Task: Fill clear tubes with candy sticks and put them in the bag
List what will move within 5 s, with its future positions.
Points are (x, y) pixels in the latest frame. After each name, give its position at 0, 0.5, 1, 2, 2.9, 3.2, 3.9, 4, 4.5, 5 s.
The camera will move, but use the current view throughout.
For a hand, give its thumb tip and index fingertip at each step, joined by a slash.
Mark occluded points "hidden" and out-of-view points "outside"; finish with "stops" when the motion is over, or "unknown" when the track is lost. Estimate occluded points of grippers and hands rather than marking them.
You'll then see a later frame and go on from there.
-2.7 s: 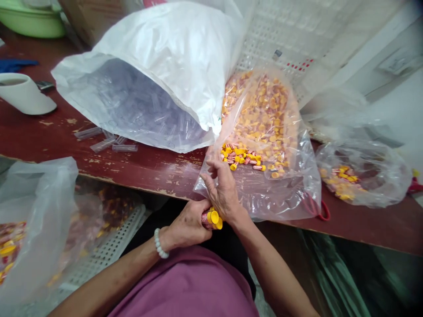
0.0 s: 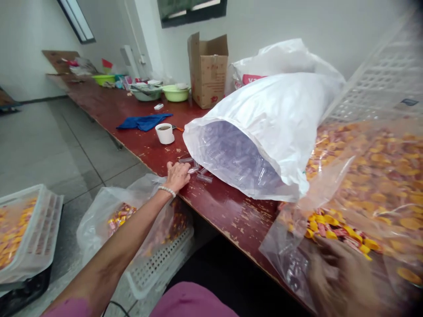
bunch of clear tubes: (195, 170) (169, 164) (175, 162) (184, 159) (206, 210) (206, 211) (168, 196) (165, 197) (198, 207) (234, 222)
left hand: (189, 174)/(191, 172) (170, 154)/(166, 157) unknown

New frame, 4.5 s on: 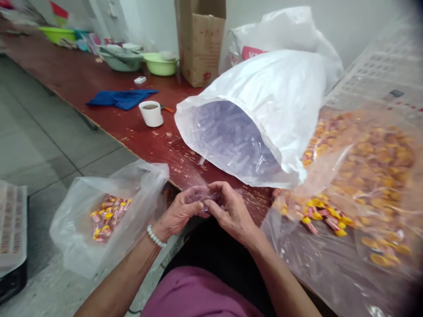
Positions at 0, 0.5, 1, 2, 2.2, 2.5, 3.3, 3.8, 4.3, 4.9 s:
bunch of clear tubes: (200, 198) (241, 214) (264, 232) (279, 247) (267, 230) (273, 238) (272, 242) (265, 232) (277, 244) (273, 248)
left hand: (207, 204)/(207, 190) (261, 230)/(250, 208) (280, 250)/(276, 229) (293, 275)/(295, 260) (284, 260)/(284, 243) (291, 270)/(289, 246) (284, 274)/(288, 253) (277, 254)/(273, 237) (282, 265)/(289, 251) (273, 265)/(278, 253)
right hand: (210, 203)/(209, 191) (314, 222)/(309, 218) (338, 234)/(336, 219) (276, 263)/(287, 239) (300, 235)/(307, 218) (313, 220)/(311, 218) (283, 285)/(298, 250) (300, 222)/(299, 218) (312, 251)/(315, 245) (277, 276)/(285, 247)

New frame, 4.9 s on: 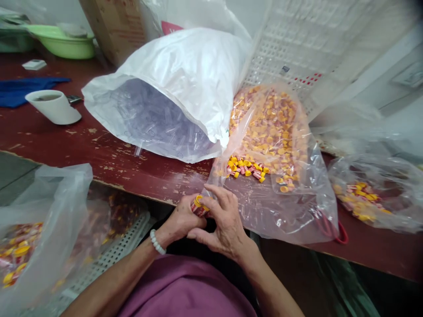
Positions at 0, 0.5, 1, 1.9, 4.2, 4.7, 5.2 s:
bunch of clear tubes: (200, 207) (198, 202) (209, 213) (187, 206) hidden hidden hidden
left hand: (205, 221)/(209, 210) (203, 218)/(205, 205) (207, 227)/(215, 216) (198, 233)/(204, 216) unknown
right hand: (197, 226)/(203, 201) (240, 175)/(243, 174) (226, 207)/(218, 193) (178, 246)/(190, 192) (229, 172)/(230, 172) (244, 183)/(245, 179) unknown

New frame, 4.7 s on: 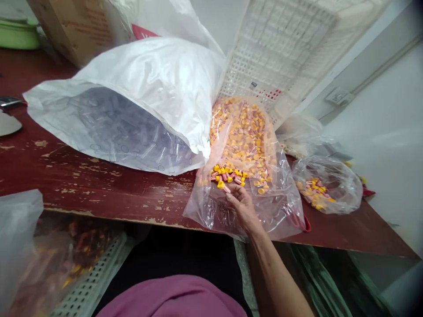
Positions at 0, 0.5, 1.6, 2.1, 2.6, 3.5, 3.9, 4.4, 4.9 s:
bunch of candy-filled tubes with yellow caps: hidden hidden (79, 186) (107, 159) (121, 192) (151, 228) (158, 220) (142, 149) (129, 166)
candy stick with yellow cap: hidden hidden hidden hidden hidden (171, 206) (165, 214) hidden hidden

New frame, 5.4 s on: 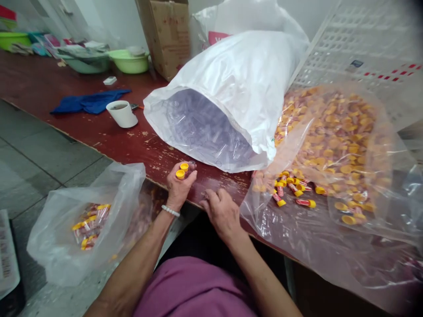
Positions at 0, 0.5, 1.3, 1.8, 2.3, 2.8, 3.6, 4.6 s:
bunch of candy-filled tubes with yellow caps: (183, 172) (185, 186) (207, 199) (194, 189) (206, 195) (206, 194) (219, 198) (222, 202)
candy stick with yellow cap: hidden (221, 193) (226, 206) (235, 207) (223, 212) (238, 201) (226, 202) hidden
small bunch of clear tubes: (206, 195) (209, 190) (217, 198) (226, 189) (224, 191) (223, 191) hidden hidden
left hand: (197, 172)/(192, 163) (201, 191)/(197, 181) (216, 206)/(216, 186) (212, 197)/(214, 184) (225, 206)/(220, 180) (221, 204)/(217, 188) (229, 210)/(227, 195) (237, 219)/(233, 203)
right hand: (203, 203)/(204, 194) (209, 194)/(210, 189) (214, 205)/(213, 188) (240, 185)/(233, 183) (223, 193)/(214, 192) (231, 198)/(230, 193) (236, 207)/(222, 195) (221, 221)/(228, 195)

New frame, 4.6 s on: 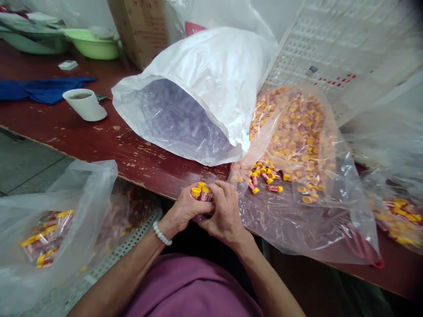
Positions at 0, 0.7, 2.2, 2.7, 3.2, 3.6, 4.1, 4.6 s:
bunch of candy-filled tubes with yellow caps: (202, 194) (203, 194) (211, 204) (204, 202) (198, 202) (180, 211) hidden hidden
left hand: (215, 208)/(212, 194) (215, 209)/(213, 194) (221, 222)/(222, 208) (213, 217)/(214, 209) (207, 215)/(209, 204) (193, 228)/(188, 220) unknown
right hand: (201, 213)/(206, 186) (202, 214)/(205, 192) (214, 222)/(220, 200) (203, 224)/(206, 198) (192, 222)/(203, 189) (173, 231)/(173, 209) unknown

